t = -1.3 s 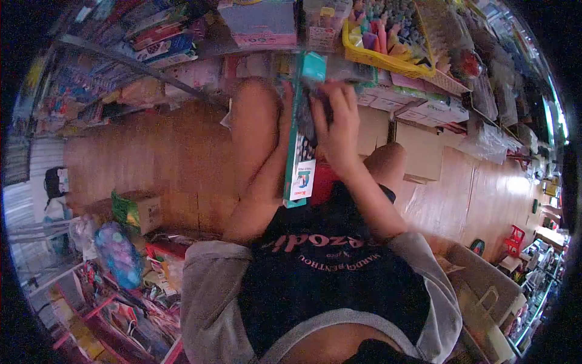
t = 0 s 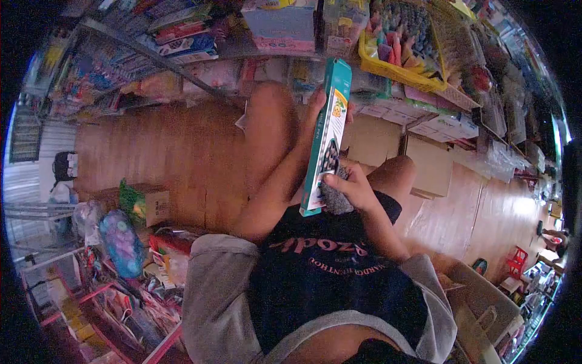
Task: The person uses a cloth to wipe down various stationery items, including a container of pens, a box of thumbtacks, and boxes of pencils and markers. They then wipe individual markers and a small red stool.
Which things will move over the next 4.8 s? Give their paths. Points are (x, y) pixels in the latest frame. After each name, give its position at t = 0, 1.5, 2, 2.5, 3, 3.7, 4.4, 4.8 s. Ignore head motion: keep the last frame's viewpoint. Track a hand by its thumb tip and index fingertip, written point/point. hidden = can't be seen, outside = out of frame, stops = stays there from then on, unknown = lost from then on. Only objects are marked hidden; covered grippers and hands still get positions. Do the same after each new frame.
teal pencil box: (327, 136) (195, 47) (198, 46) (205, 44) (205, 44) hidden hidden hidden
green and white pencil box: (182, 17) (182, 17) (182, 17) (182, 17) (173, 20) (159, 47) (107, 134) (172, 118)
dark gray cloth: (337, 191) (369, 163) (365, 164) (367, 163) (367, 161) (368, 164) (357, 177) (358, 177)
left hand: (317, 91)/(340, 93) (169, 43)/(167, 41) (166, 33)/(164, 38) (201, 35)/(181, 36) (195, 25)/(200, 5) (162, 49)/(157, 34) (117, 170)/(93, 163) (156, 171)/(151, 141)
right hand: (325, 178)/(319, 175) (376, 154)/(370, 158) (370, 148)/(365, 154) (370, 151)/(367, 154) (369, 148)/(367, 151) (374, 150)/(370, 153) (367, 160)/(360, 161) (375, 158)/(361, 155)

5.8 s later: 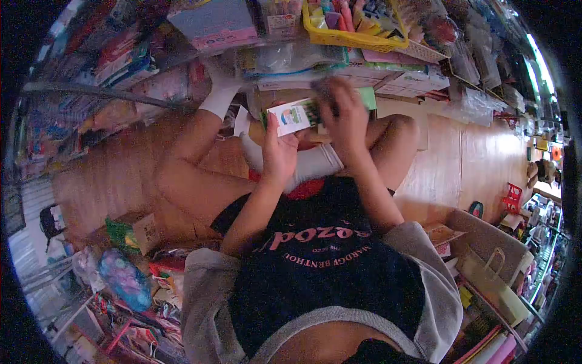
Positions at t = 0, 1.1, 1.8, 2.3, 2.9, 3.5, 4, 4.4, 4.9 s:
green and white pencil box: (314, 112) (344, 106) (344, 114) (328, 117) (148, 99) (124, 79) (128, 55) (106, 68) (119, 60)
dark gray cloth: (326, 96) (380, 119) (327, 135) (369, 95) (379, 115) (372, 110) stops
left hand: (266, 115)/(282, 101) (292, 118)/(295, 104) (302, 115)/(280, 90) (277, 121)/(276, 111) (141, 150)/(142, 131) (131, 86)/(130, 79) (164, 38)/(131, 54) (135, 41)/(116, 54) (147, 32)/(138, 29)
right hand: (325, 99)/(330, 84) (396, 104)/(386, 87) (353, 109)/(328, 93) (397, 104)/(385, 85) (407, 105)/(392, 91) (397, 101)/(382, 92) (395, 104)/(387, 89) (394, 102)/(380, 87) (395, 101)/(381, 91)

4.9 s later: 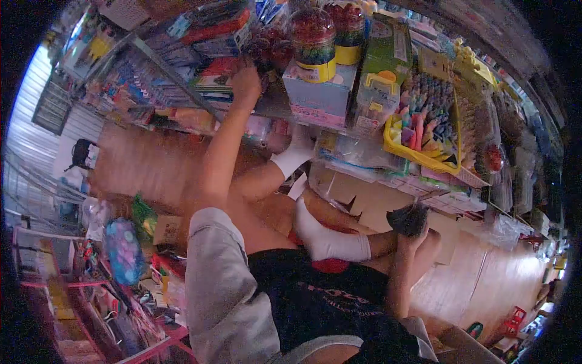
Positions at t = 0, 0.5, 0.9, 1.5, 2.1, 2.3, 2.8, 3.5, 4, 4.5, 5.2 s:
red and black neon pencil box: (224, 67) (205, 125) (376, 180) (353, 202) (380, 215) (378, 217) (386, 216) (355, 184) (366, 194) (370, 197) (382, 209)
dark gray cloth: (407, 220) (408, 220) (439, 212) (386, 203) (438, 227) (426, 228) (410, 209) (403, 227) (430, 259) (428, 255) (433, 248)
left hand: (256, 74)/(249, 66) (181, 198)/(177, 172) (321, 190)/(337, 177) (327, 201)/(337, 193) (325, 200)/(338, 194) (331, 203)/(341, 199) (341, 213)/(351, 210) (310, 194)/(325, 192) (321, 196)/(336, 197) (324, 198)/(339, 198) (329, 210)/(346, 205)
right hand: (430, 218)/(422, 206) (393, 210)/(402, 206) (432, 216)/(443, 205) (363, 207)/(369, 186) (448, 228)/(446, 207) (433, 227)/(424, 205) (426, 221)/(414, 197) (419, 222)/(416, 211) (431, 254)/(445, 244) (430, 245)/(449, 234) (419, 223)/(426, 214)

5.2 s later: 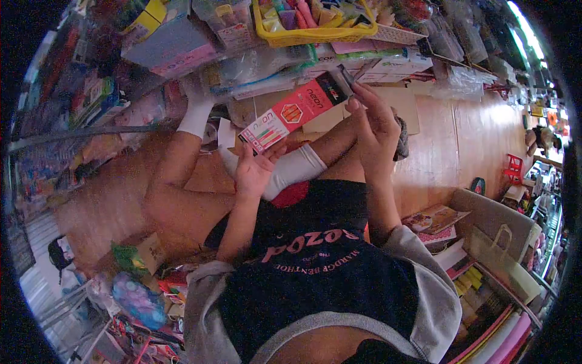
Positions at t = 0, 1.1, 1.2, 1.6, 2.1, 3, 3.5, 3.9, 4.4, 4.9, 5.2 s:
red and black neon pencil box: (297, 111) (313, 147) (319, 143) (320, 136) (316, 146) (315, 142) (311, 160) (311, 165) (310, 187) (314, 194) (317, 199)
left hand: (243, 145)/(261, 128) (285, 167)/(290, 152) (291, 161)/(295, 145) (309, 132)/(308, 123) (311, 136)/(307, 135) (308, 146)/(303, 136) (305, 149)/(295, 151) (305, 155)/(301, 153) (299, 173)/(303, 163) (307, 176)/(308, 166) (313, 185)/(309, 180)
right hand: (353, 104)/(356, 90) (350, 117)/(354, 98) (349, 123)/(353, 104) (341, 132)/(338, 116) (336, 131)/(335, 115) (328, 138)/(327, 124) (330, 140)/(329, 131) (326, 148)/(328, 141) (333, 166)/(334, 160) (333, 170)/(331, 163) (339, 186)/(338, 180)

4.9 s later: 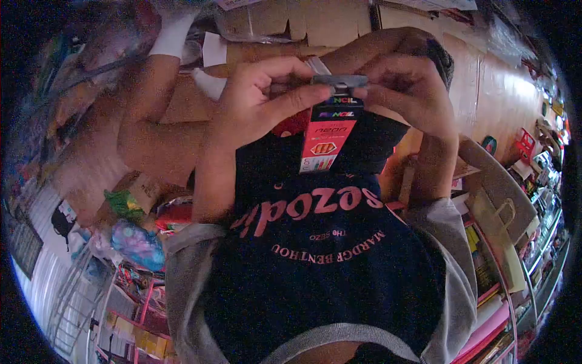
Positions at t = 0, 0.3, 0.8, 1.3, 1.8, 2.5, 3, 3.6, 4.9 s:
red and black neon pencil box: (330, 127) (337, 137) (330, 139) (318, 131) (321, 131) (329, 134) (332, 132) (336, 130) (366, 137)
left hand: (322, 98)/(324, 83) (333, 115)/(326, 106) (325, 118)/(314, 107) (313, 96)/(294, 96) (313, 89)/(303, 91) (312, 115)/(309, 112) (322, 113)/(313, 108) (331, 138)/(319, 115) (349, 158)/(340, 130)
right hand: (362, 94)/(360, 84) (371, 120)/(370, 111) (366, 131)/(366, 121) (336, 118)/(348, 98) (352, 92)/(352, 90) (358, 104)/(346, 84) (352, 99)/(334, 74) (349, 96)/(335, 70) (379, 119)/(372, 98)

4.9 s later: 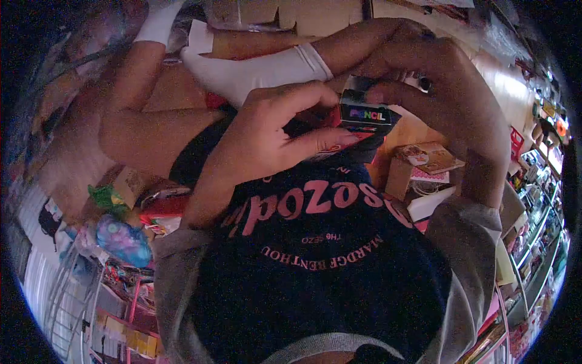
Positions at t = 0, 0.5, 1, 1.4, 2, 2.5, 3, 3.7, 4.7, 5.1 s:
red and black neon pencil box: (361, 121) (346, 126) (357, 122) (348, 124) (329, 125) (326, 124) (318, 129) (316, 130) (314, 139) (307, 142)
left hand: (341, 143)/(331, 113) (335, 141)/(320, 114) (337, 142)/(329, 114) (332, 138)/(323, 108) (333, 99)/(330, 70) (313, 87)/(315, 72) (297, 99)/(307, 76) (308, 109)/(304, 96) (309, 121)/(306, 95) (298, 115)/(296, 90)
right hand: (376, 102)/(368, 80) (371, 117)/(358, 85) (368, 107)/(359, 71) (364, 105)/(363, 75) (372, 110)/(357, 83) (363, 101)/(357, 86) (360, 113)/(363, 107) (359, 113)/(367, 99) (356, 109)/(339, 91) (340, 121)/(348, 102)

